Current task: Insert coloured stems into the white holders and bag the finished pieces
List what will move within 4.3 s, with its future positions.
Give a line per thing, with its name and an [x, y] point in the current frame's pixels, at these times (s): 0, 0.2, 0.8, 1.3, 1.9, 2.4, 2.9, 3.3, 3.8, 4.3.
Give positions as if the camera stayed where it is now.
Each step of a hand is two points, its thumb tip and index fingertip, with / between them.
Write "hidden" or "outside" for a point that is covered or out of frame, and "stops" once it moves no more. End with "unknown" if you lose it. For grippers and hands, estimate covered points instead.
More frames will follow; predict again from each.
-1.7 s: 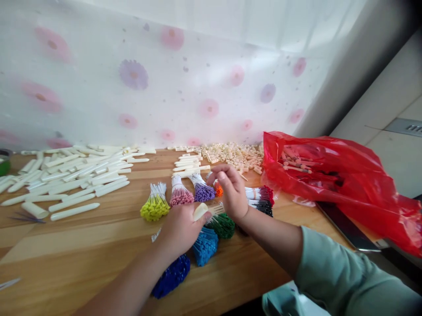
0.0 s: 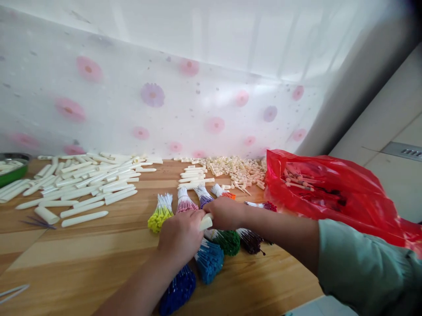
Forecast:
white slotted holder: [205, 222] [194, 214] [172, 201] [187, 203] [209, 214] [218, 221] [221, 230] [222, 232] [222, 232] [213, 228]
left hand: [199, 225]/[204, 216] [199, 213]/[196, 222] [182, 197]/[180, 196] [194, 203]/[193, 206] [207, 219]/[204, 220] [213, 227]/[206, 230] [219, 238]/[211, 237] [218, 239]/[209, 239] [218, 240]/[211, 240] [217, 229]/[211, 242]
right hand: [207, 226]/[208, 219] [205, 206]/[206, 207] [201, 178]/[201, 174] [220, 185]/[220, 182] [220, 217]/[216, 210] [226, 220]/[213, 205] [227, 201]/[216, 182] [225, 201]/[215, 185] [222, 200]/[212, 192] [217, 217]/[220, 220]

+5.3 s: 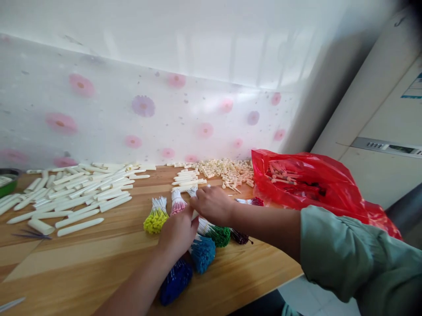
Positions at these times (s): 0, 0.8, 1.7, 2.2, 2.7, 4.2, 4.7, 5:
white slotted holder: [194, 214] hidden [141, 193] [156, 198] hidden [194, 212] [199, 222] [199, 219]
yellow-tipped stem: hidden hidden hidden hidden hidden hidden [220, 207] [211, 210]
left hand: [196, 217]/[196, 213] [196, 224]/[198, 219] [146, 200]/[143, 202] [161, 207]/[160, 205] unknown
right hand: [199, 209]/[199, 208] [205, 216]/[204, 215] [165, 212]/[169, 207] [163, 210]/[167, 205] [175, 212]/[178, 212] unknown

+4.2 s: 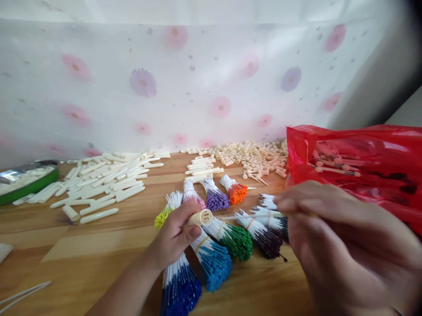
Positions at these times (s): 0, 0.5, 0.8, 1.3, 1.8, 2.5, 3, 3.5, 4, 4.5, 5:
white slotted holder: [200, 219] [205, 234] [207, 229] [206, 215] [207, 212] [195, 199] [183, 198] [188, 205] [193, 212] [196, 216] [186, 208]
yellow-tipped stem: hidden [230, 237] [218, 229] [211, 214] hidden hidden hidden hidden hidden hidden hidden
pink-tipped stem: hidden hidden hidden hidden hidden hidden hidden hidden [200, 196] [211, 219] [208, 216]
left hand: [202, 227]/[204, 224] [212, 239]/[210, 237] [210, 234]/[210, 226] [202, 219]/[204, 209] [202, 217]/[200, 207] [187, 203]/[187, 204] [179, 202]/[183, 200] unknown

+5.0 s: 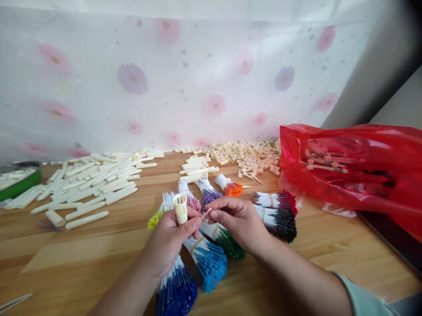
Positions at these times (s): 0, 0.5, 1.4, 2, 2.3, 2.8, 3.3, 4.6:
white slotted holder: [181, 209] [189, 220] [194, 236] [199, 238] [202, 229] [202, 219] [203, 215] [202, 212]
pink-tipped stem: [203, 217] [202, 215] [218, 245] [211, 243] [211, 228] [207, 219] hidden hidden
left hand: [200, 217]/[199, 221] [202, 220]/[203, 219] [207, 226]/[210, 230] [208, 230]/[210, 240] [207, 235]/[209, 221] [204, 225]/[199, 223] [202, 219]/[195, 218] [197, 217]/[196, 211]
right hand: [209, 214]/[207, 211] [207, 214]/[206, 213] [238, 261]/[223, 262] [230, 256]/[211, 258] [223, 232]/[212, 235] [219, 219]/[215, 225] [213, 214]/[214, 217] [218, 194]/[219, 197]

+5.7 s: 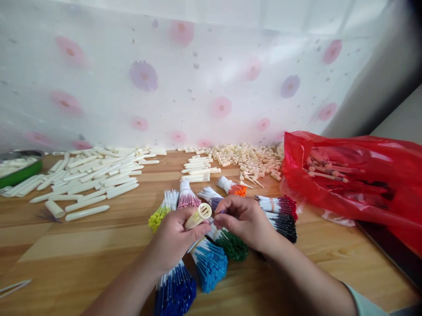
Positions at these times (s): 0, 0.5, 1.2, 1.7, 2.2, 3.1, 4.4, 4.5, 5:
white slotted holder: [198, 216] [193, 214] [200, 238] [205, 227] [210, 220] [203, 206] stops
purple-tipped stem: [206, 227] [207, 230] [242, 251] [218, 226] [214, 221] hidden hidden hidden hidden
left hand: [210, 225]/[203, 232] [208, 224]/[206, 231] [216, 231]/[212, 238] [214, 235]/[212, 223] [208, 224]/[207, 219] [199, 210]/[200, 208] stops
right hand: [215, 220]/[218, 221] [220, 215]/[214, 215] [256, 265]/[260, 265] [230, 236]/[220, 231] [226, 219]/[224, 224] [241, 186]/[235, 187] [238, 187]/[240, 183] [237, 187]/[239, 183] [238, 184]/[239, 182]

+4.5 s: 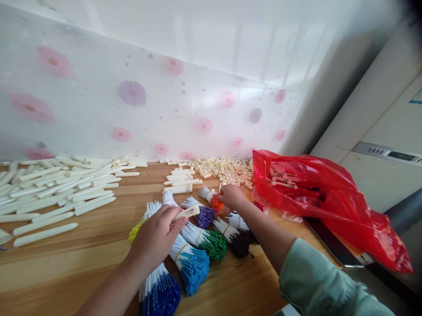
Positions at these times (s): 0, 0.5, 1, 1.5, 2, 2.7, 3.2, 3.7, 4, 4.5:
white slotted holder: [188, 212] [187, 212] [183, 226] [170, 215] [174, 218] [182, 237] [185, 238] [190, 219] stops
orange-tipped stem: hidden hidden hidden [192, 219] [194, 233] [219, 230] [210, 228] [199, 216] [196, 219] [194, 216]
left hand: [185, 217]/[185, 217] [185, 216]/[184, 217] [187, 230]/[180, 236] [190, 222]/[190, 232] [195, 229]/[195, 237] [193, 228]/[193, 236] [192, 230]/[192, 238] [188, 222]/[194, 214] [187, 224]/[193, 215] [187, 221]/[187, 213]
right hand: [218, 196]/[220, 193] [218, 193]/[219, 192] [197, 231]/[202, 234] [203, 215]/[200, 212] [205, 216]/[203, 215] [218, 244]/[221, 230] [211, 239]/[211, 227] [209, 218]/[202, 214] [208, 217]/[205, 218] [203, 214]/[202, 217]

